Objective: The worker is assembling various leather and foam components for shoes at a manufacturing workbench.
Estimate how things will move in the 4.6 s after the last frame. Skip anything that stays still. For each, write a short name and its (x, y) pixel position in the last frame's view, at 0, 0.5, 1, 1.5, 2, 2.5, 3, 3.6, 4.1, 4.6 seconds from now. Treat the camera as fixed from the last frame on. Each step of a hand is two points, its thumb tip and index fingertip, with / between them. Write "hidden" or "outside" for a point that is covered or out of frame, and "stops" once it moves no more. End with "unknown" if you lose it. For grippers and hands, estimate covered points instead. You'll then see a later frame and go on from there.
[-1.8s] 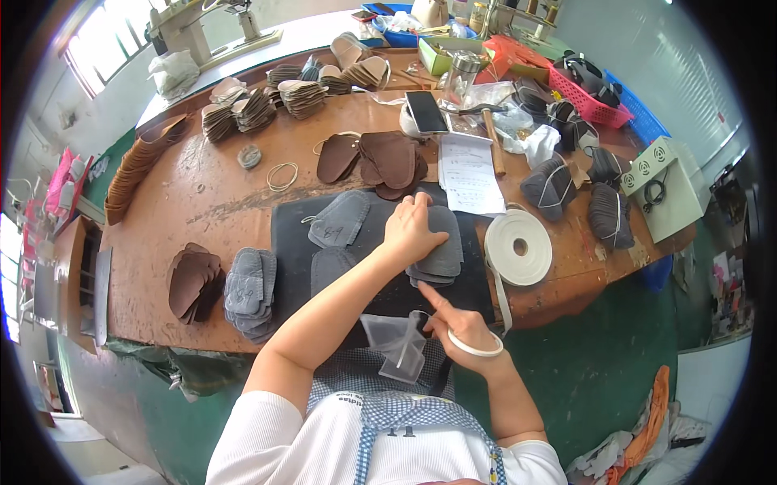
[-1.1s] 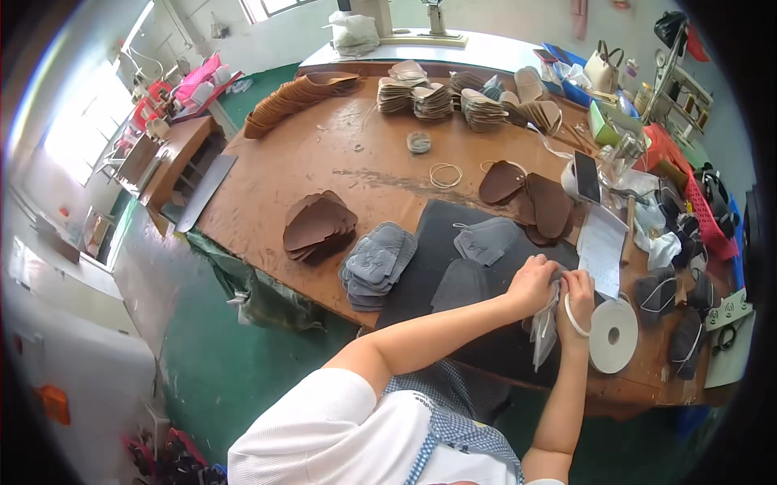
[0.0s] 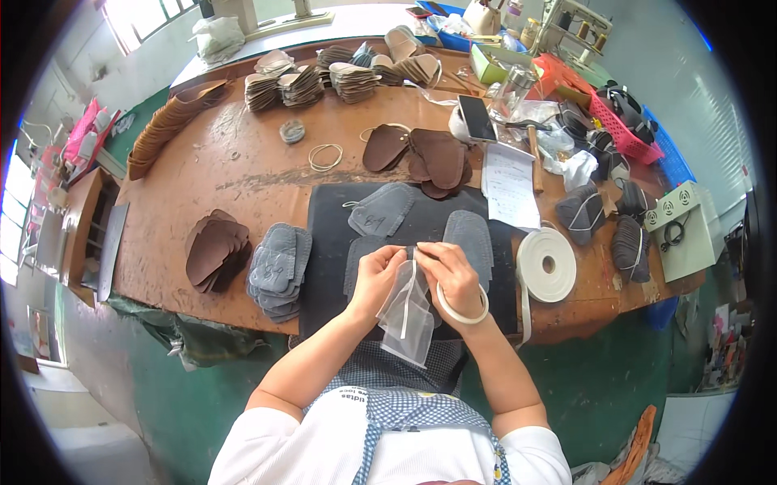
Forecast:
white tape ring: (463, 310) (441, 326) (477, 370) (491, 329) (496, 285) (472, 329) (508, 310) (494, 280) (470, 363) (499, 274)
bunch of translucent backing films: (407, 315) (387, 336) (389, 347) (404, 334) (453, 293) (419, 322) (467, 317) (449, 281) (415, 331) (450, 305)
grey shoe piece: (409, 267) (392, 294) (337, 251) (370, 253) (370, 253) (370, 253) hidden hidden hidden hidden
grey shoe piece: (469, 240) (469, 240) (469, 240) (475, 243) (468, 237) (425, 266) (362, 251) (362, 251) (362, 251) hidden
grey shoe piece: hidden hidden hidden hidden hidden (468, 238) (464, 242) (457, 238) (391, 240) (353, 251)
left hand: (406, 251)/(413, 253) (398, 270)/(401, 269) (320, 213)/(324, 211) (463, 249)/(455, 220) (458, 242)/(451, 224) (428, 234)/(425, 233) (453, 230)/(444, 205) (453, 229)/(448, 211) (378, 202)/(376, 196) (455, 232)/(443, 208)
right hand: (425, 267)/(419, 255) (403, 286)/(406, 285) (426, 359)/(432, 351) (459, 295)/(450, 275) (474, 247)/(473, 237) (442, 284)/(447, 286) (477, 281)/(470, 256) (468, 241)/(469, 233) (431, 336)/(440, 342) (475, 241)/(475, 222)

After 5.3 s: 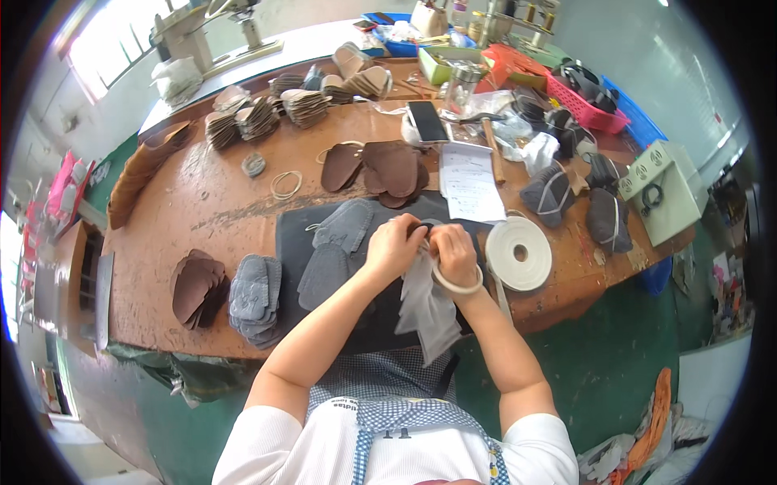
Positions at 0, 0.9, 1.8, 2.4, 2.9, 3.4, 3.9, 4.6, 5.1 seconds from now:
white tape ring: (458, 283) (463, 286) (472, 274) (457, 336) (524, 318) (506, 210) (487, 213) stops
bunch of translucent backing films: (426, 309) (402, 319) (446, 305) (411, 342) (445, 316) (487, 299) (417, 328) stops
grey shoe piece: (424, 242) (313, 277) (313, 277) (313, 277) hidden hidden hidden hidden hidden
grey shoe piece: hidden (424, 237) (435, 244) (377, 249) (341, 287) stops
left hand: (421, 230)/(415, 224) (425, 247)/(411, 221) (426, 238)/(420, 227) (364, 224)/(364, 226) (318, 260)/(299, 241) (305, 281)/(280, 258) (206, 295)/(195, 284) (192, 282)/(184, 268) (184, 289)/(180, 272)
right hand: (432, 248)/(434, 244) (434, 246)/(434, 243) (448, 240)/(452, 234) (418, 316)/(418, 315) (500, 285)/(480, 268) (487, 209)/(502, 213) (333, 262)/(329, 239) (257, 279)/(255, 249) (254, 296)/(242, 276)

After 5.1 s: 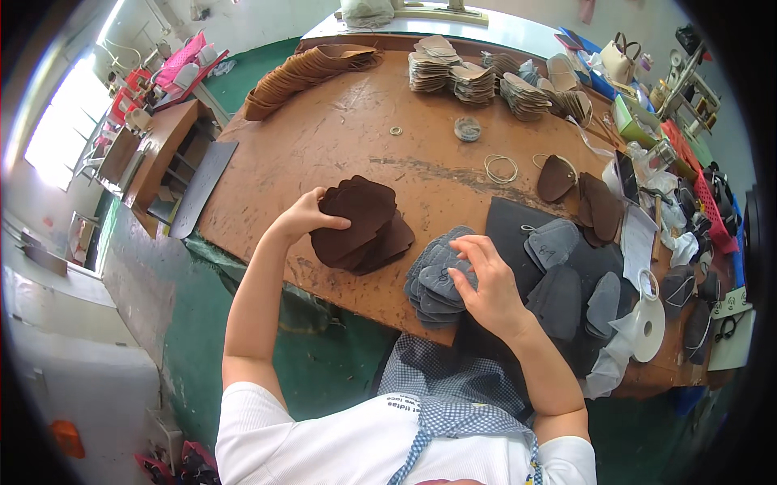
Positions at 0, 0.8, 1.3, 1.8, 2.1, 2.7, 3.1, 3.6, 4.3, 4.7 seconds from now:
stack of brown, grey-backed leather pieces: (359, 224) (359, 247) (379, 242) (476, 264) (430, 263) (407, 266) (416, 262) stops
brown leather piece: hidden hidden hidden hidden hidden hidden (405, 241) (334, 248) (363, 258) hidden
brown leather piece: hidden hidden hidden hidden hidden hidden hidden (416, 261) (349, 228) (356, 258)
left hand: (347, 223)/(338, 199) (358, 245)/(342, 217) (388, 274)/(341, 236) (464, 305)/(449, 252) (412, 280)/(400, 252) (304, 253)/(293, 243) (396, 280)/(384, 254) (319, 257)/(314, 249) (338, 254)/(335, 245) (398, 301)/(391, 281)
right hand: (457, 271)/(457, 246) (461, 322)/(460, 311) (410, 317)/(443, 244) (482, 266)/(445, 250) (451, 264)/(413, 255) (446, 256)/(382, 248) (443, 263)/(397, 257) (454, 261)/(397, 246) (453, 258)/(395, 249) (450, 262)/(391, 254)

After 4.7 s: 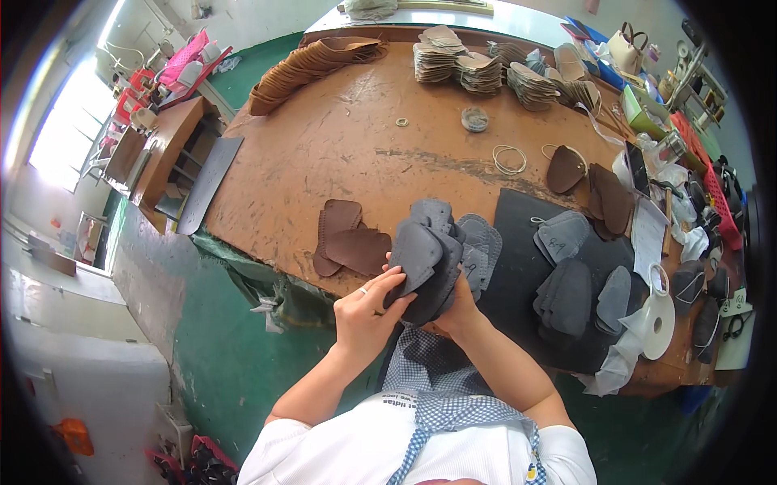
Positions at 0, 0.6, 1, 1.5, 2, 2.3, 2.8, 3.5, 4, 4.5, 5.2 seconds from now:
stack of brown, grey-backed leather pieces: (425, 261) (447, 258) (459, 264) (449, 265) (446, 258) (434, 260) (436, 264) (443, 261) (453, 263) (457, 256) (445, 267)
brown leather piece: (413, 255) (333, 211) (363, 256) (345, 235) (345, 235) (345, 235) (345, 235) hidden hidden hidden hidden
brown leather piece: hidden hidden hidden (433, 264) (439, 263) (427, 268) (385, 247) (338, 233) (338, 233) hidden hidden
brown leather piece: hidden hidden hidden hidden hidden hidden hidden (428, 254) (389, 243) (345, 236) (345, 236)
left hand: (407, 295)/(400, 274) (312, 211)/(317, 204) (355, 253)/(350, 227) (384, 272)/(366, 236) (419, 288)/(425, 271) (433, 308)/(420, 282) (363, 261)/(360, 257) (430, 293)/(422, 265) (357, 247)/(362, 242) (432, 290)/(427, 258) (428, 286)/(427, 268)
right hand: (460, 256)/(400, 247) (463, 237)/(415, 231) (482, 246)/(431, 234) (480, 255)/(421, 241) (462, 257)/(418, 251) (443, 255)/(411, 254) (463, 252)/(410, 247) (466, 262)/(424, 257) (489, 253)/(435, 240) (478, 259)/(432, 242) (454, 268)/(417, 263)

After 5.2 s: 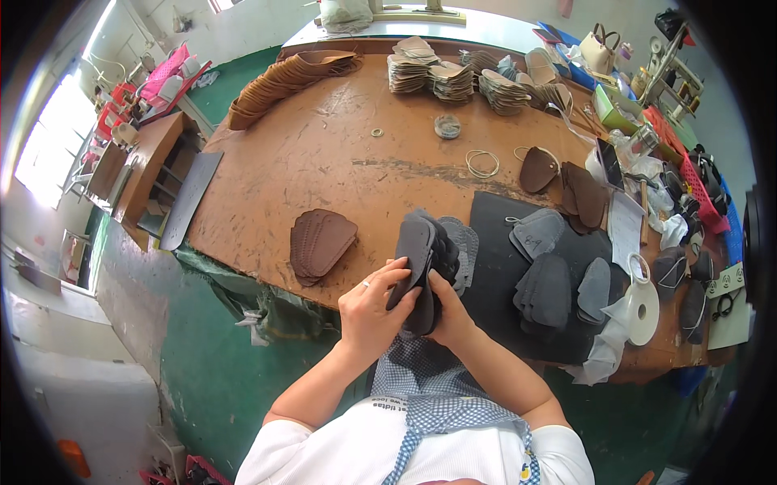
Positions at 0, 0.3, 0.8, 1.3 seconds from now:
left hand: (409, 288)/(406, 271) (395, 285)/(399, 269) (392, 284)/(395, 272) (398, 288)/(399, 272)

